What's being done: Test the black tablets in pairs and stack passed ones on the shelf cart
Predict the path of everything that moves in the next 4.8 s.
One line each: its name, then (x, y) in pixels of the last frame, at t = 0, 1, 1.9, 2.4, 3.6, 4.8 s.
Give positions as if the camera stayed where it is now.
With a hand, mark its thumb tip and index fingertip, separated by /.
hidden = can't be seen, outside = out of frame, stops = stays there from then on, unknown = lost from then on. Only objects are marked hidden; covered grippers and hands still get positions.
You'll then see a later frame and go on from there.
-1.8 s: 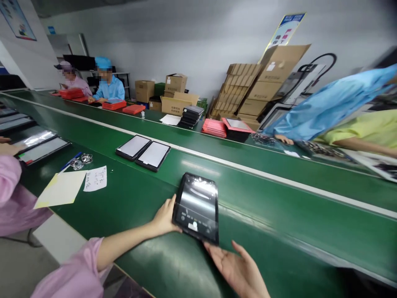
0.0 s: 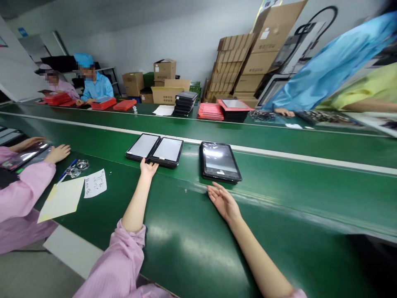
black tablet: (143, 146) (150, 145) (160, 166) (174, 204) (183, 215) (183, 215)
black tablet: (167, 150) (167, 150) (195, 174) (223, 229) (218, 241) (218, 241)
left hand: (145, 158)/(150, 157) (152, 158)/(157, 157) (171, 182)/(174, 186) (180, 270)/(185, 242) (152, 225)/(149, 208) (158, 224)/(152, 201)
right hand: (218, 190)/(213, 183) (220, 191)/(214, 184) (223, 194)/(223, 191) (255, 277)/(235, 257) (222, 277)/(213, 261) (214, 265)/(215, 240)

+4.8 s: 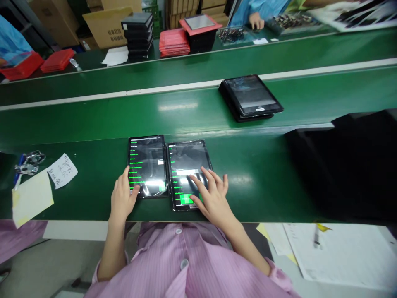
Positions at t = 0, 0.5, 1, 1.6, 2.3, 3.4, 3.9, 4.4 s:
left hand: (138, 184)/(128, 166) (133, 162)/(127, 149) (155, 136)/(153, 142) (157, 144)/(157, 144) (156, 138)/(160, 137) (165, 149)/(167, 148) (158, 146)/(162, 136) (152, 153)/(159, 133)
right hand: (191, 193)/(190, 175) (201, 174)/(206, 155) (206, 141)/(195, 137) (206, 142)/(194, 144) (214, 139)/(200, 144) (212, 137)/(204, 141) (214, 136)/(203, 141) (203, 146)/(201, 132)

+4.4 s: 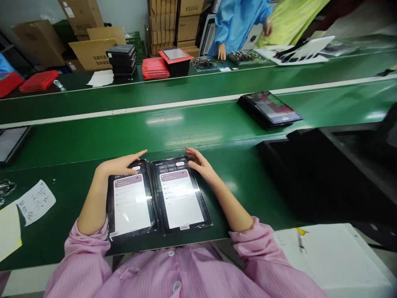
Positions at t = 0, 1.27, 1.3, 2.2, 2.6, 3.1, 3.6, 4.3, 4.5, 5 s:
left hand: (139, 172)/(146, 151) (140, 193)/(149, 159) (140, 192)/(149, 159) (139, 186)/(148, 172) stops
right hand: (187, 162)/(184, 149) (189, 183)/(193, 159) (189, 182)/(193, 159) (193, 177)/(192, 167) stops

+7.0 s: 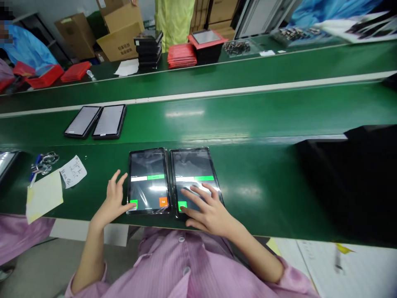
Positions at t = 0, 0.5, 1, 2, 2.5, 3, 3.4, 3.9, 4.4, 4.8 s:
black tablet: (149, 180) (149, 180) (149, 180) (155, 182) (185, 179) (212, 153) (208, 120) (221, 112) stops
black tablet: (195, 180) (195, 180) (195, 180) (214, 187) (183, 172) (213, 143) (207, 109) (222, 101) stops
black tablet: (83, 121) (83, 121) (83, 121) (83, 121) (83, 121) (83, 121) (83, 121) (110, 115) (115, 111) (124, 116)
black tablet: (110, 120) (110, 120) (110, 120) (110, 120) (110, 120) (110, 120) (142, 116) (146, 119) (153, 112) (158, 114)
left hand: (134, 201)/(125, 175) (167, 167)/(167, 153) (173, 165)/(169, 151) (122, 180)/(131, 169) (156, 168)/(160, 158) (183, 137)/(192, 133) (140, 132)/(140, 126) (109, 132)/(115, 128) (110, 134)/(119, 132) (119, 132)/(127, 129)
right hand: (183, 223)/(181, 211) (212, 157)/(210, 151) (211, 161)/(211, 156) (225, 170)/(219, 164) (222, 173)/(221, 167) (220, 179)/(221, 180) (205, 142)/(214, 136) (173, 152)/(168, 145) (160, 130)/(158, 131) (165, 126)/(166, 128)

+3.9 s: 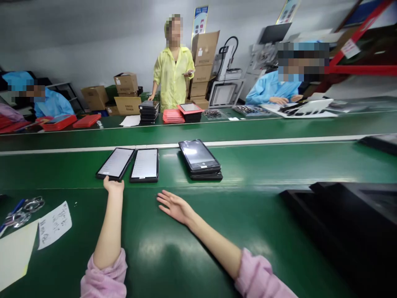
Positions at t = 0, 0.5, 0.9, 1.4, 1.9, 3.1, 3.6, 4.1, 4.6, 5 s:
black tablet: (116, 163) (120, 159) (127, 163) (144, 187) (151, 224) stops
black tablet: (145, 165) (152, 159) (157, 161) (176, 179) (198, 233) stops
left hand: (107, 174)/(113, 170) (108, 176)/(117, 174) (118, 174)/(125, 171) (132, 203)/(141, 200) (135, 289)/(151, 285) (134, 250)/(127, 231) (133, 247)/(128, 225) (127, 231)/(120, 210) (158, 190)/(158, 185) (158, 188)/(155, 196)
right hand: (170, 199)/(164, 191) (156, 174)/(155, 175) (162, 172)/(163, 173) (190, 205)/(189, 199) outside/(223, 297) (194, 262)/(191, 237) (208, 258)/(211, 231) (199, 249)/(200, 225) (202, 197)/(197, 187) (207, 194)/(198, 185)

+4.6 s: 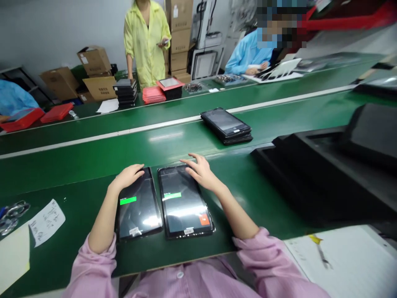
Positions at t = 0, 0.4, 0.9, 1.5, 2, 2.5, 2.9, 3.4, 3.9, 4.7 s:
left hand: (145, 172)/(146, 167) (145, 170)/(144, 178) (145, 182)/(147, 179) (143, 178)/(146, 178) (146, 170)/(150, 173) (149, 170)/(152, 178) (147, 167)/(147, 177) (150, 172)/(156, 173) (141, 177)/(145, 168) (136, 174)/(142, 164)
right hand: (185, 169)/(181, 162) (190, 166)/(182, 160) (186, 171)/(179, 173) (197, 164)/(189, 168) (188, 170)/(182, 174) (195, 164)/(187, 166) (192, 163)/(188, 163) (194, 160)/(186, 167) (190, 164)/(184, 165) (183, 177)/(183, 159)

